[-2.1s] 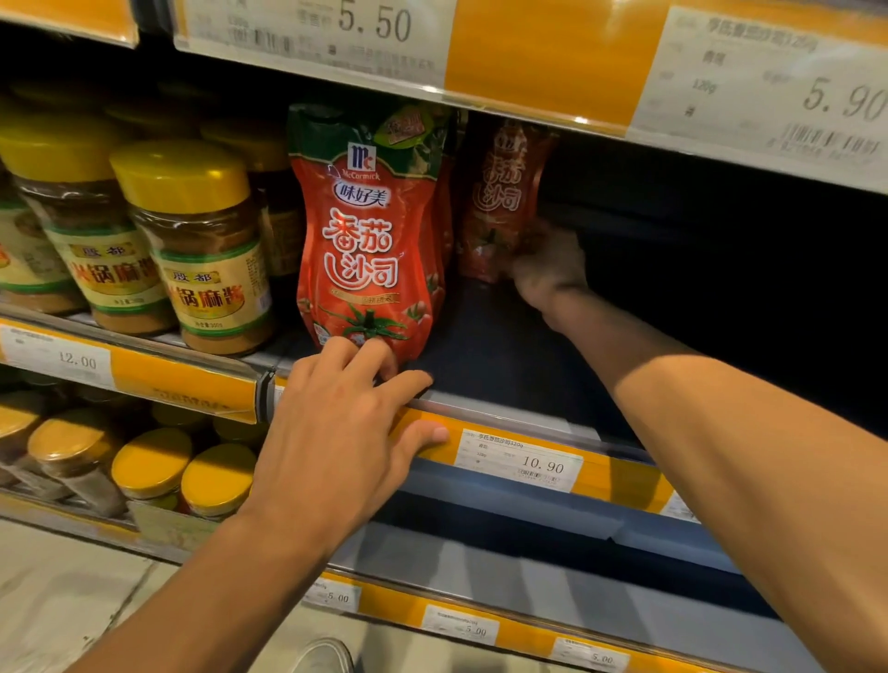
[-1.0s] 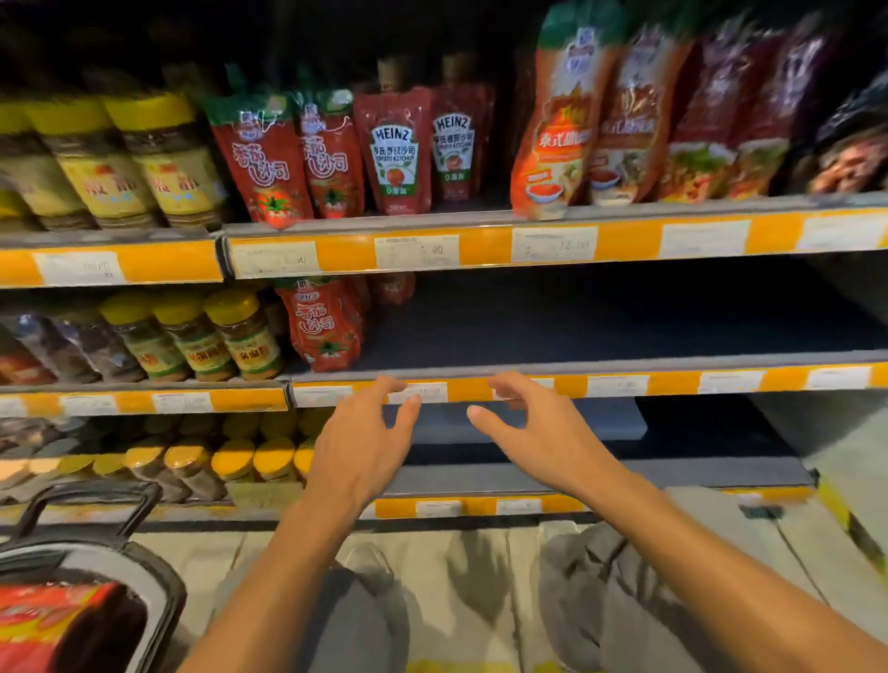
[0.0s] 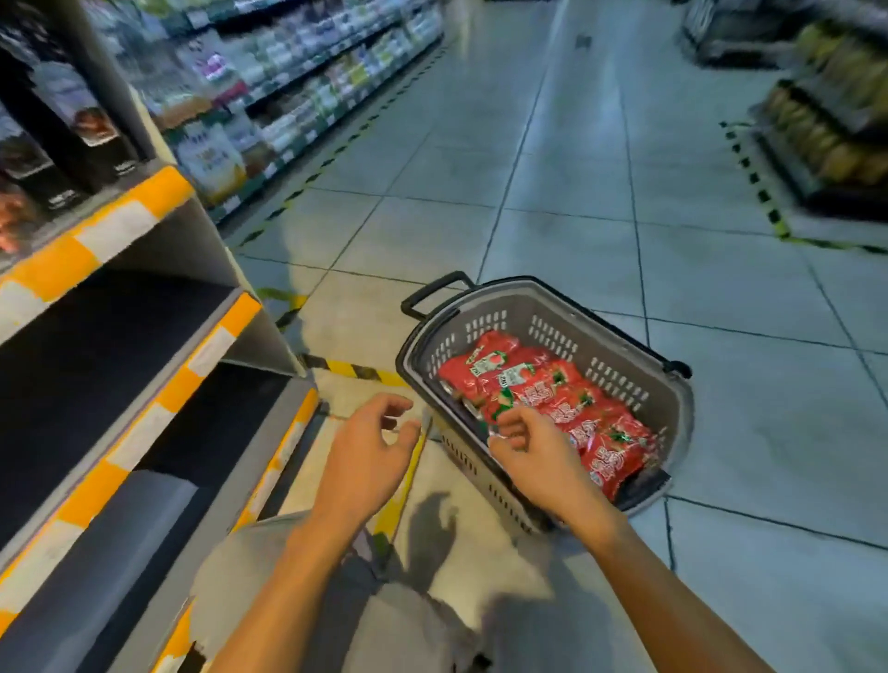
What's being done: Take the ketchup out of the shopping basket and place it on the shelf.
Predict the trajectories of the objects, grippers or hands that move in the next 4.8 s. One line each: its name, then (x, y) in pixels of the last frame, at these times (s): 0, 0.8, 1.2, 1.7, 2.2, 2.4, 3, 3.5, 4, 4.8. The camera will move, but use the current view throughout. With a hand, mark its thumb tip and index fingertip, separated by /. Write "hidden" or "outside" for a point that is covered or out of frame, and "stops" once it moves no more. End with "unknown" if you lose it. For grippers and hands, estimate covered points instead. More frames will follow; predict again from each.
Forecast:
red McCormick ketchup pouch with green top: (616, 452) (613, 440) (612, 446) (613, 429) (485, 372) (335, 388) outside outside outside outside
red McCormick ketchup pouch with green top: (588, 427) (582, 423) (583, 428) (576, 409) (404, 349) (222, 401) outside outside outside outside
left hand: (416, 415)/(413, 408) (565, 423)/(555, 405) (574, 443)/(558, 427) (566, 419)/(563, 407) (398, 376)/(389, 362) (240, 433)/(220, 420) outside outside outside outside
right hand: (488, 436)/(495, 424) (590, 446)/(635, 453) (586, 450)/(635, 468) (595, 439)/(603, 440) (476, 394)/(494, 377) (343, 412)/(360, 384) outside outside outside outside

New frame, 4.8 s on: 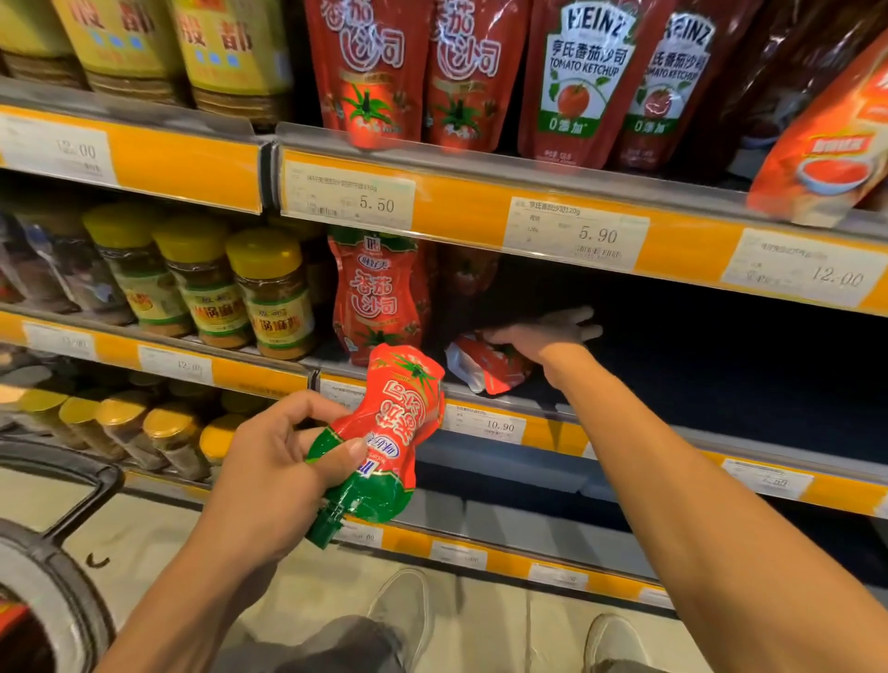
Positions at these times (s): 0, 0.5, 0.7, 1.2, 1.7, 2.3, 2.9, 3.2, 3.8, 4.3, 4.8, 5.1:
red McCormick ketchup pouch with green top: (493, 358) (516, 348) (518, 312) (533, 307) (483, 278) (465, 279) (465, 279) (465, 279) (465, 279) (465, 279) hidden hidden
red McCormick ketchup pouch with green top: (390, 430) (387, 433) (386, 430) (376, 430) (373, 430) (379, 439) (437, 458) (484, 418) (502, 305) (492, 296) (468, 285) (470, 289)
left hand: (368, 443)/(355, 423) (375, 441)/(361, 421) (371, 437)/(357, 416) (360, 444)/(349, 418) (354, 448)/(342, 418) (363, 455)/(353, 427) (417, 449)/(417, 425) (372, 333)/(415, 354) (429, 413)/(434, 374) (423, 399)/(428, 366) (421, 399)/(427, 365) (434, 386)/(428, 354)
right hand: (485, 331)/(581, 313) (498, 340)/(529, 328) (498, 304)/(541, 271) (511, 335)/(539, 304) (465, 288)/(490, 267) (480, 295)/(498, 288) (473, 463)/(427, 399) (494, 434)/(494, 403) (482, 303)/(513, 289) (479, 333)/(506, 299) (456, 313)/(488, 276) (498, 337)/(528, 321)

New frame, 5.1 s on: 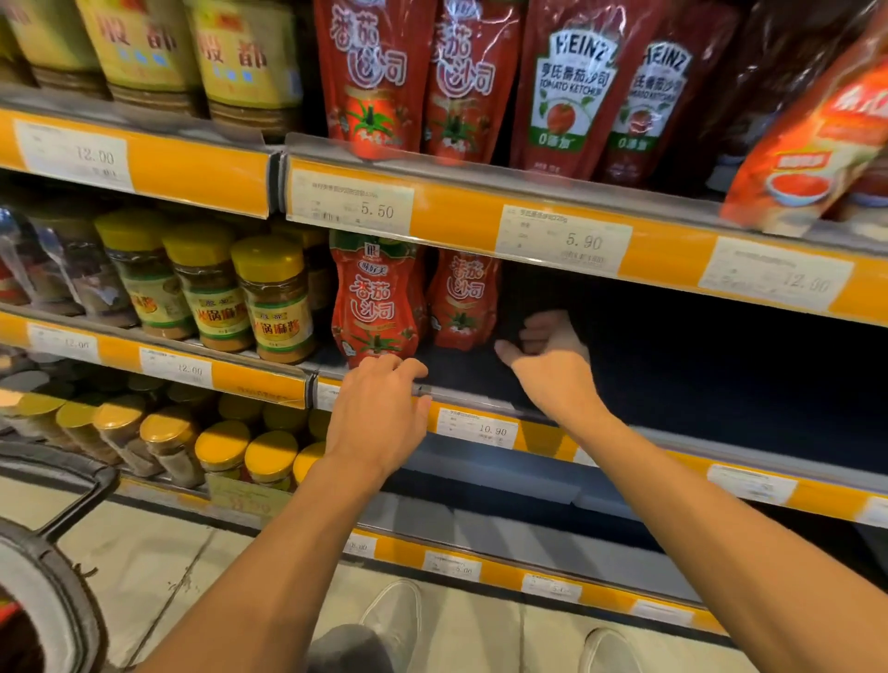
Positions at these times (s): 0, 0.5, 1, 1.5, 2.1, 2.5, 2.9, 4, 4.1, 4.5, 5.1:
red McCormick ketchup pouch with green top: hidden hidden hidden hidden hidden hidden hidden outside outside (602, 455) (498, 322)
red McCormick ketchup pouch with green top: hidden hidden hidden hidden hidden hidden hidden outside (835, 576) (425, 507) (315, 473)
left hand: (430, 389)/(425, 358) (810, 521)/(773, 478) unknown
right hand: (493, 342)/(522, 328) outside unknown

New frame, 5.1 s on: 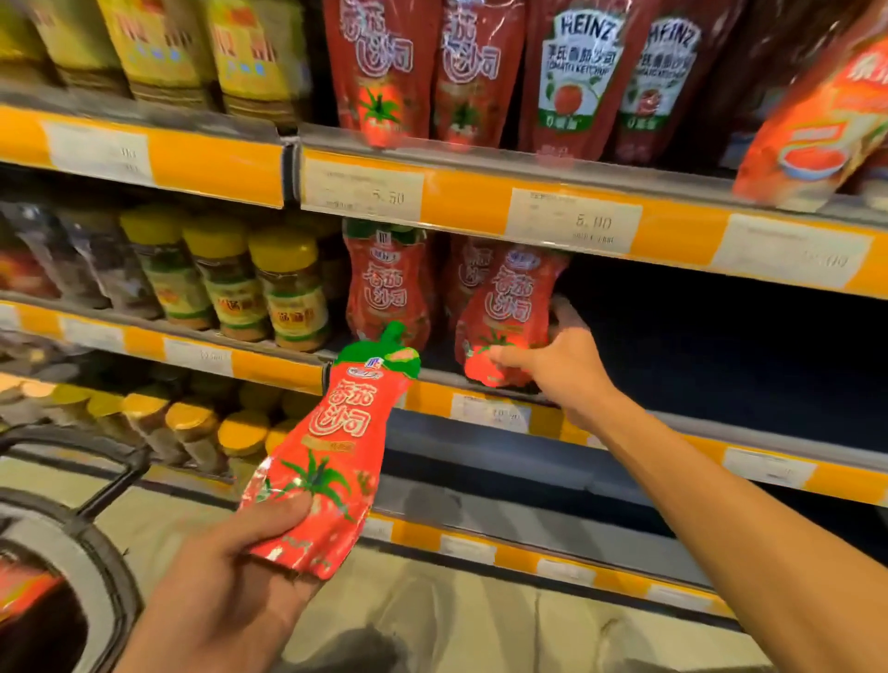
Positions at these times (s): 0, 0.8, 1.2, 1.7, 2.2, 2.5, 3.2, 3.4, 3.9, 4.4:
red McCormick ketchup pouch with green top: (508, 308) (468, 288) stops
red McCormick ketchup pouch with green top: (333, 451) (318, 441) (366, 430) (490, 368) (459, 301) (455, 304) (450, 309) stops
left hand: (312, 506)/(342, 473) (340, 542)/(349, 462) (387, 521)/(360, 454) (460, 412)/(447, 388) (393, 396)/(380, 361) (397, 391)/(385, 359) (444, 394)/(432, 369) (569, 449)/(551, 407) unknown
right hand: (490, 359)/(521, 310) (452, 331)/(492, 293) (473, 326)/(498, 310) (489, 408)/(495, 386) (459, 334)/(473, 311) (454, 336)/(469, 313) (544, 406)/(559, 389) (665, 500)/(680, 482) unknown

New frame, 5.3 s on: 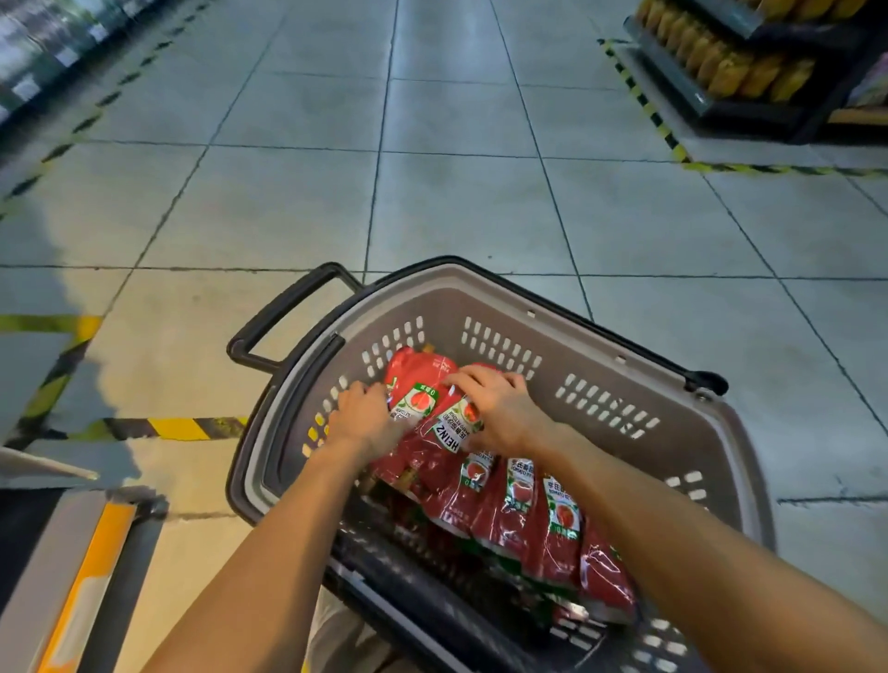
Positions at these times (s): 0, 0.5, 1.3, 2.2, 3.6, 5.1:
red Heinz ketchup pouch: (452, 425) (451, 437) (376, 539) hidden hidden hidden
red Heinz ketchup pouch: (412, 404) (416, 407) (69, 615) hidden hidden hidden
left hand: (418, 419)/(383, 393) (423, 426)/(401, 417) (71, 642)/(103, 553) unknown
right hand: (463, 447)/(446, 379) (467, 445)/(445, 396) (339, 502)/(344, 440) unknown

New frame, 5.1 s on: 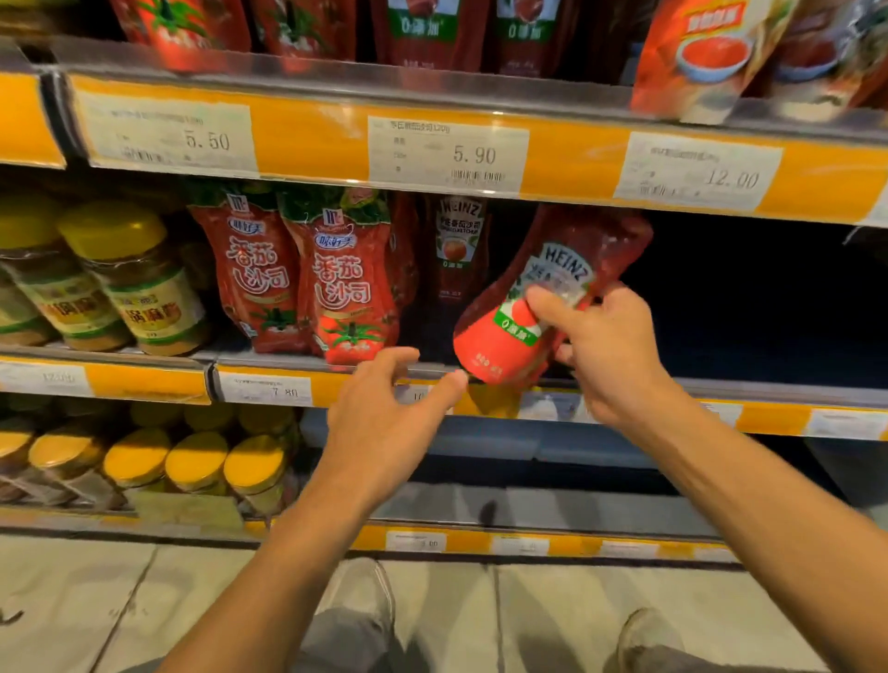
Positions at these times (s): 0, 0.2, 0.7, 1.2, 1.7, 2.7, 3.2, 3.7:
red Heinz ketchup pouch: (548, 294) (502, 274) (468, 255) (477, 252) (464, 245) (434, 224) (440, 240) (440, 240)
left hand: (470, 377)/(425, 348) (428, 406)/(413, 354) (428, 409)/(423, 362) (428, 413)/(426, 360) (427, 439)/(426, 376) (467, 405)/(464, 362) (478, 386)/(472, 335) (603, 416)/(570, 375)
right hand: (526, 294)/(542, 280) (483, 273)/(506, 252) (442, 273)/(451, 255) (465, 281)/(467, 247) (459, 262)/(460, 242) (427, 235)/(432, 210) (473, 262)/(490, 241) (698, 402)/(704, 381)

